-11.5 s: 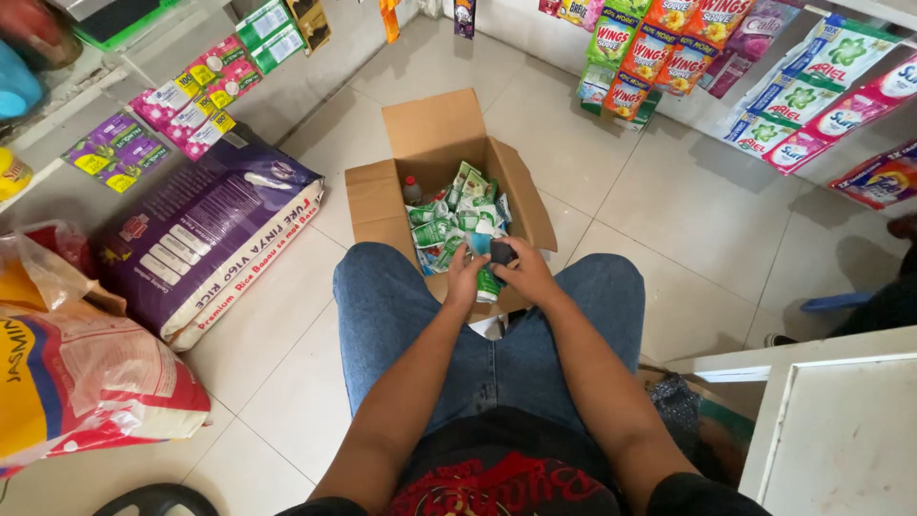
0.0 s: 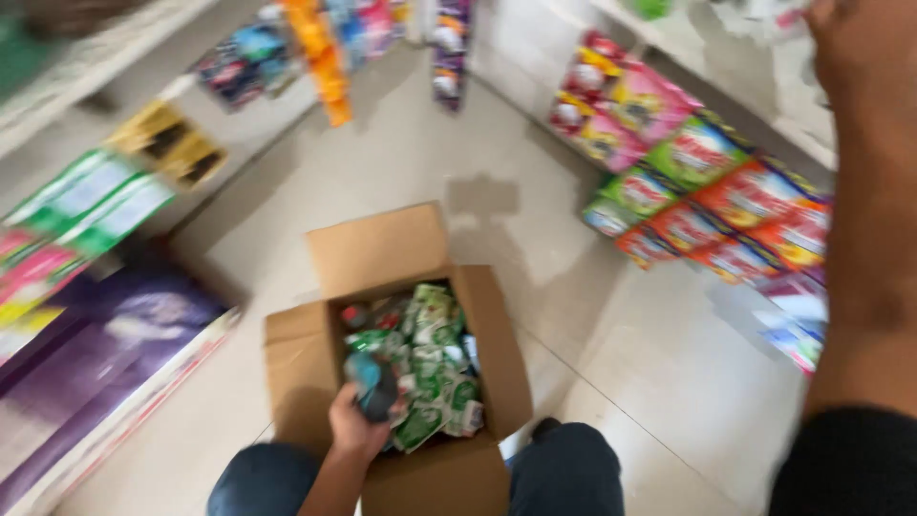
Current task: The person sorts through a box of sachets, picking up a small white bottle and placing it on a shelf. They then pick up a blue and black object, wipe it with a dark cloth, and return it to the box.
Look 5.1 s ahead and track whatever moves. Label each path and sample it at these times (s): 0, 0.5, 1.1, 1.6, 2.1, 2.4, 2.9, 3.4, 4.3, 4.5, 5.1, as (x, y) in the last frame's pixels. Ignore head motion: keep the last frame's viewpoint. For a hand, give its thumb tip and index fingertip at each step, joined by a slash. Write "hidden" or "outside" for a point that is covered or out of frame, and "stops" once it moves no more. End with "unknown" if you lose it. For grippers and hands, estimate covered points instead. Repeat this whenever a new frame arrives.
blue and dark grey cloth: (371, 384) (351, 367) (430, 412) (476, 403) (455, 468) (442, 402) outside outside outside outside outside
small white bottle with pink label: hidden (466, 304) (392, 375) (392, 375) (397, 394) (422, 399) (377, 493) outside outside outside outside
small white bottle with lavender cap: hidden (435, 300) (401, 405) (401, 405) (401, 405) hidden hidden hidden hidden hidden hidden
left hand: (358, 379)/(381, 363) (331, 357)/(352, 344) (401, 390)/(416, 383) (416, 413)/(413, 395) (397, 402)/(397, 395) (427, 411)/(413, 378) (369, 445)/(394, 431) outside outside/(384, 503) outside (367, 503)/(416, 479)

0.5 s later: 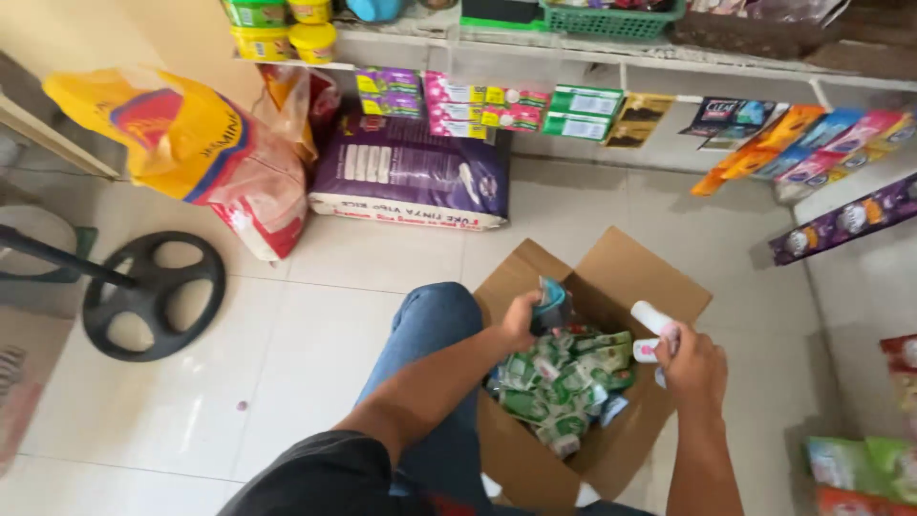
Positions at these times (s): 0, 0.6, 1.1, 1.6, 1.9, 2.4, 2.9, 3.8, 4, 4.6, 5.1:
blue and dark grey cloth: (552, 305) (582, 379) (600, 414) (569, 426) (601, 380) (539, 395) (519, 419) (528, 449) (511, 444) (522, 454) (526, 462)
small white bottle with pink label: (649, 350) (550, 342) (550, 342) (534, 359) (561, 374) (531, 378) (521, 395) (534, 390) (524, 399) (539, 397) (533, 407)
small white bottle with lavender cap: (653, 318) (581, 350) (581, 350) (581, 350) hidden hidden hidden hidden hidden hidden hidden
left hand: (548, 288)/(566, 293) (557, 354)/(561, 363) (535, 383)/(540, 372) (522, 366)/(525, 362) (547, 388)/(559, 359) (555, 347)/(581, 354) (538, 357)/(568, 381) (533, 366)/(558, 378) (531, 369)/(560, 386) (544, 369)/(574, 392) (533, 374)/(567, 398)
right hand: (665, 338)/(678, 323) (577, 383)/(596, 362) (601, 415)/(613, 402) (569, 430)/(572, 410) (593, 388)/(605, 370) (542, 396)/(556, 374) (508, 437)/(517, 424) (514, 446)/(529, 436) (497, 452)/(502, 441) (509, 448)/(522, 438) (513, 451)/(527, 446)

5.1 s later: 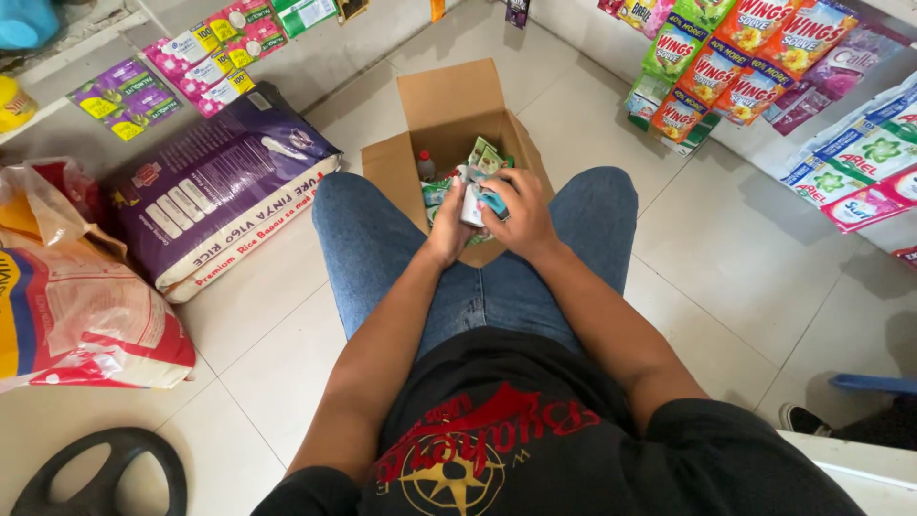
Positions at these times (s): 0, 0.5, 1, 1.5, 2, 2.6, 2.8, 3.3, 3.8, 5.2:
blue and dark grey cloth: (491, 199) (492, 199) (483, 206) (481, 206) (480, 209) (487, 201) (480, 211) (495, 196) (492, 200) (473, 204)
right hand: (480, 207)/(483, 185) (483, 208)/(484, 185) (475, 217)/(476, 191) (479, 219)/(475, 196) (475, 219)/(475, 196) (479, 211)/(481, 188) (474, 224)/(472, 200) (483, 206)/(491, 175) (482, 209)/(484, 179) (468, 229)/(467, 187)

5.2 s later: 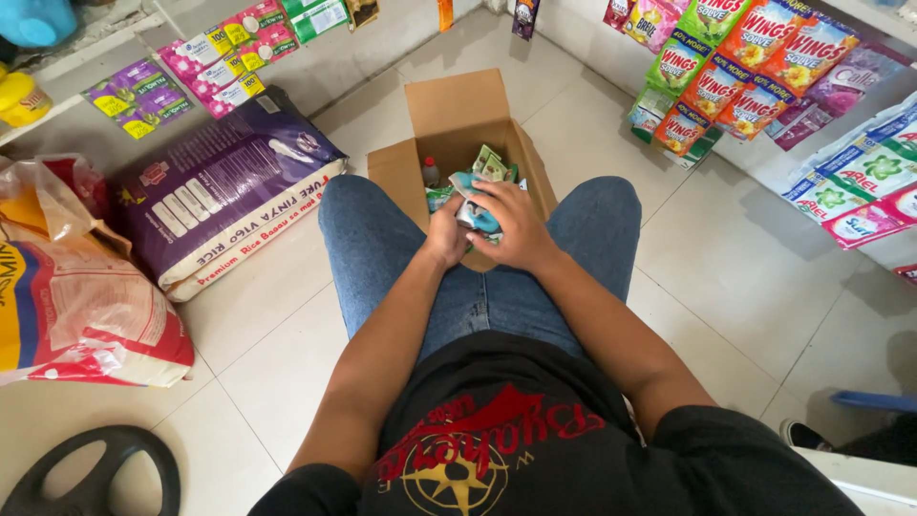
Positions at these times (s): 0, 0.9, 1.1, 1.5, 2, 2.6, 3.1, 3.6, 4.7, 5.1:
right hand: (473, 235)/(473, 194) (476, 228)/(480, 189) (475, 234)/(475, 196) (472, 237)/(474, 195) (470, 238)/(470, 200) (468, 240)/(467, 206) (467, 241)/(465, 215) (464, 241)/(466, 202) (464, 240)/(482, 179) (465, 235)/(485, 184)

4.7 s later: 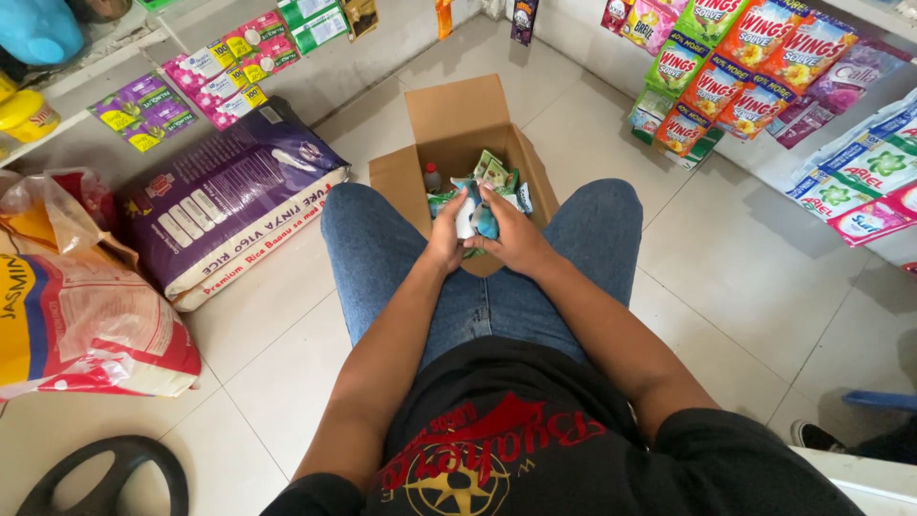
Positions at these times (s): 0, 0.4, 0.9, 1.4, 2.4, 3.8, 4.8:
right hand: (464, 245)/(481, 184) (465, 239)/(485, 190) (467, 243)/(486, 207) (463, 241)/(482, 192) (464, 246)/(469, 212) (472, 251)/(467, 202) (469, 250)/(467, 199)

